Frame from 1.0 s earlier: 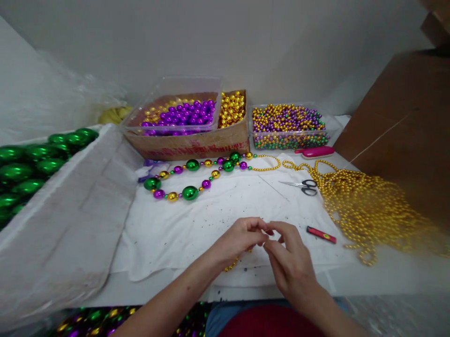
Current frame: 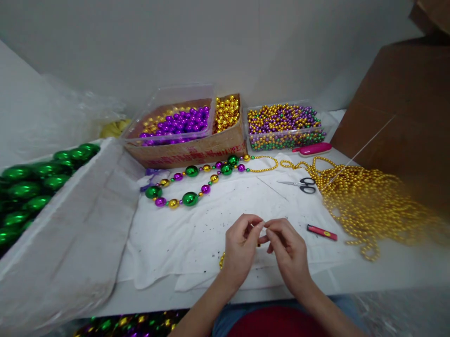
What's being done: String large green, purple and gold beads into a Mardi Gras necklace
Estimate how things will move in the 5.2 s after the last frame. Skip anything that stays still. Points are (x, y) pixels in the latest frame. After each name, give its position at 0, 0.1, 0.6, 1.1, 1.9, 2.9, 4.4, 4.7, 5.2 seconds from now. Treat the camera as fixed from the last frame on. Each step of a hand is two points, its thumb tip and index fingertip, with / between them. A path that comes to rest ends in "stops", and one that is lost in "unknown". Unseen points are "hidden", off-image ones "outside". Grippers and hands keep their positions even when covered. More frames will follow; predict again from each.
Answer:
short gold bead strand: (222, 260) (222, 259) (263, 245) (222, 262) (221, 260) (225, 262) stops
left hand: (261, 225)/(263, 224) (266, 226)/(264, 230) (269, 235)/(266, 238) (262, 233)/(266, 237) (267, 249)/(267, 251) (272, 238)/(276, 242) (268, 239)/(274, 241) (269, 240)/(274, 242) (267, 237)/(270, 240)
right hand: (271, 232)/(264, 236) (271, 229)/(266, 232) (279, 234)/(268, 228) (271, 239)/(263, 239) (270, 242)/(271, 247) (276, 235)/(274, 242) (276, 236)/(271, 240) (276, 236)/(276, 242) (273, 236)/(270, 241)

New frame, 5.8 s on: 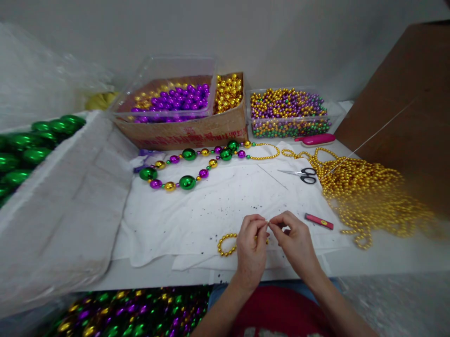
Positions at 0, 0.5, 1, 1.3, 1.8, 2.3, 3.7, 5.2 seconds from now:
short gold bead strand: (223, 244) (222, 245) (223, 244) (223, 244) (222, 244) (224, 245) (239, 236) (258, 192)
left hand: (265, 227)/(271, 228) (266, 224)/(269, 227) (264, 229)/(271, 227) (268, 226)/(269, 228) (272, 226)/(272, 228) (275, 228)/(274, 233) (239, 195)/(237, 196) (234, 210)/(233, 218)
right hand: (272, 224)/(270, 228) (272, 222)/(269, 227) (274, 224)/(270, 229) (274, 226)/(274, 228) (279, 217)/(278, 219) (283, 215)/(282, 216) (323, 204)/(317, 203) unknown

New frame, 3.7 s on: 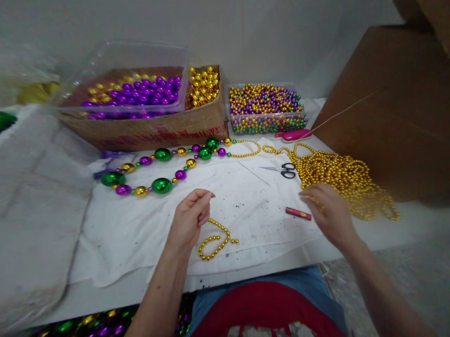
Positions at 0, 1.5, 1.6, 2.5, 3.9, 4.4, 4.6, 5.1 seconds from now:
short gold bead strand: (217, 242) (238, 192) (229, 195) (223, 194) (235, 191) stops
black-handled scissors: (282, 170) (282, 170) (282, 170) (282, 170) (291, 245) (280, 233) (283, 231) (308, 200)
left hand: (215, 198)/(214, 199) (213, 213)/(213, 221) (207, 215)/(207, 223) (243, 226)/(243, 231) (257, 219)/(257, 226) (256, 228)/(256, 235) (251, 226)/(251, 234) (242, 226)/(242, 234)

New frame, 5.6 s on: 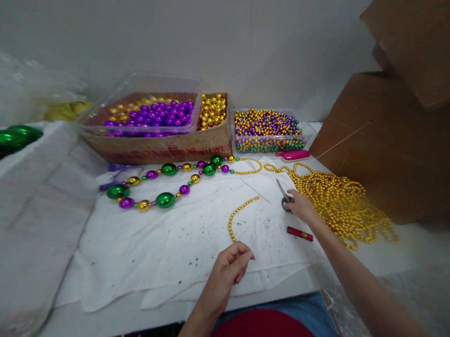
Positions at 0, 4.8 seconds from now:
black-handled scissors: (285, 197) (276, 179)
left hand: (251, 251)/(251, 260) (255, 192)/(258, 193)

